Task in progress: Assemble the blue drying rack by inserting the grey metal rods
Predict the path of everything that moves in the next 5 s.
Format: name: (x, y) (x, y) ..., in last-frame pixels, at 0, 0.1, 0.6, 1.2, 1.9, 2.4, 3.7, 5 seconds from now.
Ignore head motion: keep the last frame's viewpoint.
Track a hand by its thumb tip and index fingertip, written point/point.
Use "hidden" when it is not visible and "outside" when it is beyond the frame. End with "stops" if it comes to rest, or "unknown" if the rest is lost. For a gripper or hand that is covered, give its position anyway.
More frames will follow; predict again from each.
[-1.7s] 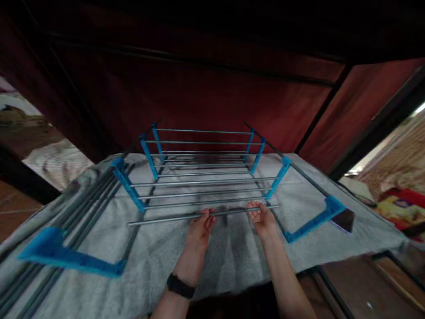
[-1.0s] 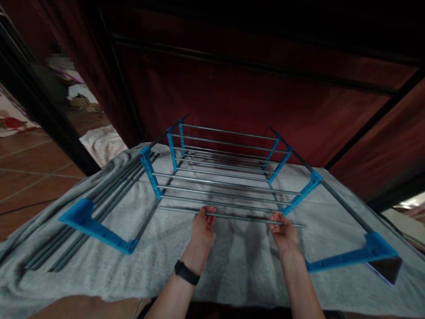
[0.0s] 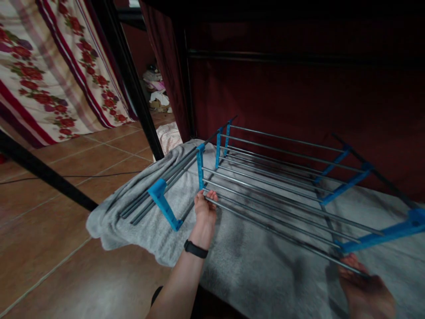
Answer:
grey metal rod: (256, 222) (257, 223) (254, 223) (257, 222) (259, 223) (260, 222) (258, 217) (266, 220)
left hand: (203, 194)/(203, 191) (204, 195)/(204, 192) (202, 195)/(200, 190) (201, 194)/(199, 188) (203, 195)/(202, 192) (209, 197)/(207, 194) (242, 206)/(241, 206) (255, 216)/(255, 215)
right hand: (366, 278)/(368, 265) (366, 283)/(369, 270) (366, 278)/(364, 267) (365, 278)/(360, 266) (364, 275)/(366, 270) (357, 264)/(360, 260) (360, 262)/(360, 258) (328, 240)/(332, 244)

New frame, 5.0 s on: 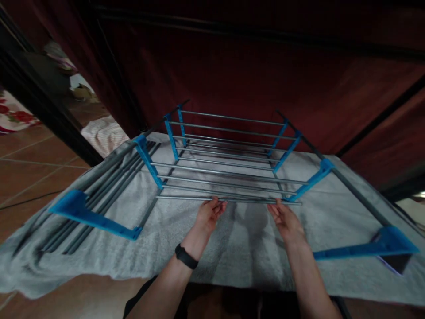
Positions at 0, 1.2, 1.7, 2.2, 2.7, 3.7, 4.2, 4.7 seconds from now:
grey metal rod: (229, 200) (235, 205) (233, 208) (241, 215) (242, 214) (235, 206) stops
left hand: (219, 200)/(218, 199) (231, 213)/(235, 205) (238, 215)/(244, 208) (242, 220)/(248, 213) (242, 220)/(247, 213) (229, 209)/(225, 209) (226, 208)/(223, 209) (220, 206)/(219, 206)
right hand: (277, 202)/(280, 204) (275, 202)/(275, 204) (277, 206)/(277, 205) (284, 211)/(288, 208) (282, 209)/(285, 206) (284, 206)/(288, 205) (284, 203)/(288, 203) (287, 203)/(291, 202)

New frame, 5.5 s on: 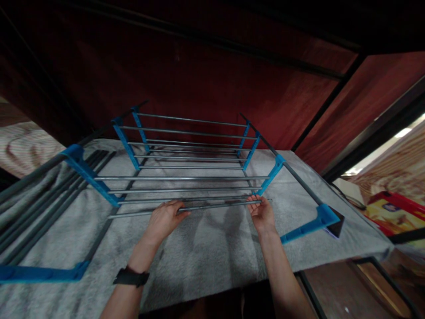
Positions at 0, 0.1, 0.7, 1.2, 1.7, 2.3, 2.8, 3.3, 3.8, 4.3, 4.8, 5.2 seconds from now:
left hand: (188, 212)/(184, 211) (190, 211)/(185, 212) (188, 212)/(183, 214) (191, 212)/(184, 214) (192, 214)/(186, 215) (191, 213)/(182, 213) (187, 213)/(181, 211) (179, 213)/(174, 212) (177, 217)/(172, 219) (183, 217)/(175, 221) (184, 213)/(178, 214) (181, 207)/(176, 209)
right hand: (260, 198)/(259, 197) (264, 199)/(260, 197) (271, 204)/(262, 198) (273, 204)/(266, 201) (276, 205)/(269, 201) (279, 206)/(271, 200) (261, 205)/(259, 201) (260, 206)/(261, 201) (262, 206)/(263, 201) (255, 198)/(258, 197) (248, 193)/(248, 195) (256, 192)/(256, 192)

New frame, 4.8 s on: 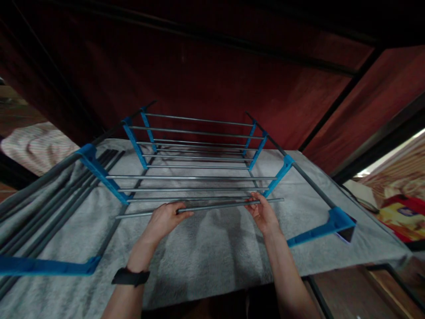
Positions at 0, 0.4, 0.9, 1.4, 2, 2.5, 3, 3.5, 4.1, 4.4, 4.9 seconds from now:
grey metal rod: (211, 207) (213, 201) (214, 188) (216, 190) (186, 182) (194, 189) (200, 190) (216, 181) (217, 176) (217, 176) (213, 171)
left hand: (190, 212)/(185, 213) (187, 206)/(183, 208) (183, 200)/(177, 199) (189, 203)/(184, 200) (177, 182)/(178, 182) (165, 192)/(167, 193) (176, 195)/(174, 193) (176, 192)/(173, 187) (178, 192)/(174, 186) (179, 192)/(175, 185) (177, 181)/(179, 173)
right hand: (255, 193)/(255, 195) (263, 192)/(263, 192) (263, 174)/(264, 179) (267, 175)/(267, 174) (259, 176)/(262, 181) (264, 185)/(266, 181) (264, 179)/(268, 180) (263, 168)/(260, 169) (264, 165)/(257, 166) (264, 165)/(258, 166) (270, 169)/(268, 171)

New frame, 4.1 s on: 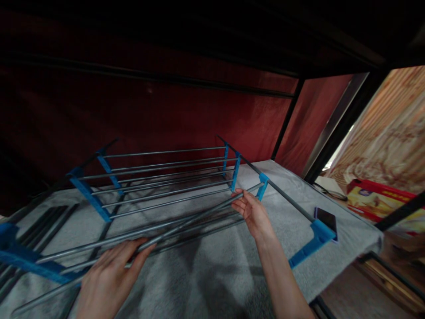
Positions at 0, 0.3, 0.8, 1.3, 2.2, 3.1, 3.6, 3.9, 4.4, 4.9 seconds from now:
grey metal rod: (198, 216) (198, 216) (192, 212) (191, 207) (180, 204) (148, 215) (147, 216) (155, 210) (154, 210) (152, 213)
left hand: (151, 252)/(146, 243) (151, 253)/(146, 243) (147, 240)/(149, 227) (144, 231)/(147, 215) (143, 220)/(148, 207) (145, 221)/(153, 205) (92, 244)/(80, 232) (24, 262)/(6, 253) (77, 248)/(42, 234) (82, 254)/(43, 240)
right hand: (243, 191)/(238, 192) (243, 191)/(239, 192) (250, 193)/(250, 194) (259, 194)/(265, 181) (257, 193)/(265, 182) (203, 211)/(201, 205) unknown

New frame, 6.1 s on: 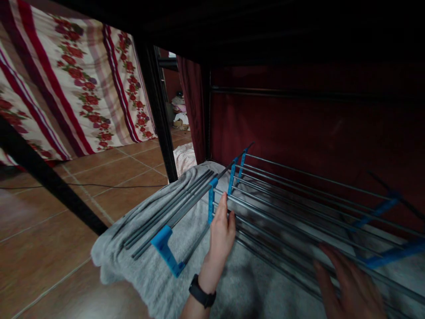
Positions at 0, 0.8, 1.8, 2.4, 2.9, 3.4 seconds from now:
grey metal rod: (276, 220) (273, 220) (275, 221) (275, 222) (280, 226) (305, 237)
left hand: (232, 214)/(226, 194) (219, 204)/(212, 193) stops

